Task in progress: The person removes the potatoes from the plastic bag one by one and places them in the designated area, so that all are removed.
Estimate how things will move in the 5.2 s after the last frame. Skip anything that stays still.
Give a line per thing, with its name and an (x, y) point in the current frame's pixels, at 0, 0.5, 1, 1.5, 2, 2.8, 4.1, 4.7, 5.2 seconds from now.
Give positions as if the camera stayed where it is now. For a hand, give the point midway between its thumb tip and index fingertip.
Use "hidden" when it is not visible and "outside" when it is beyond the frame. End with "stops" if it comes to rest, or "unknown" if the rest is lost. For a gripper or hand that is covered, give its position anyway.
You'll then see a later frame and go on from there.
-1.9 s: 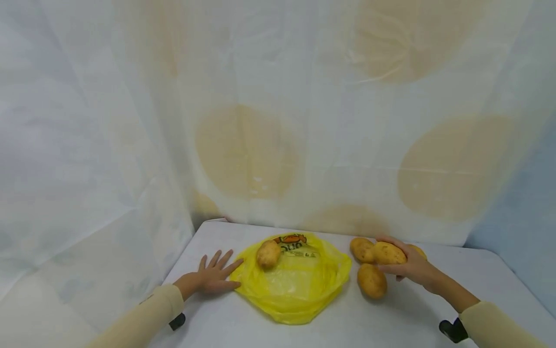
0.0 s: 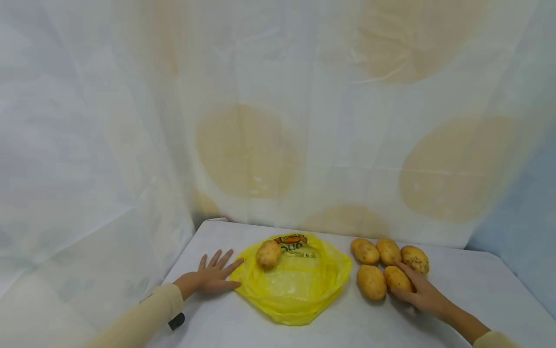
right hand: (392, 274) (396, 275) (385, 261) (360, 249) (343, 243) (321, 244) (291, 246) (267, 257) (262, 265)

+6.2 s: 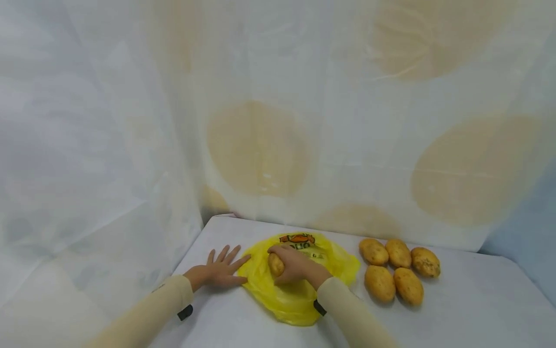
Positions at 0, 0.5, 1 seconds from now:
oval yellow potato: (277, 263) (282, 259) (298, 259)
right hand: (272, 265) (275, 263) (290, 262)

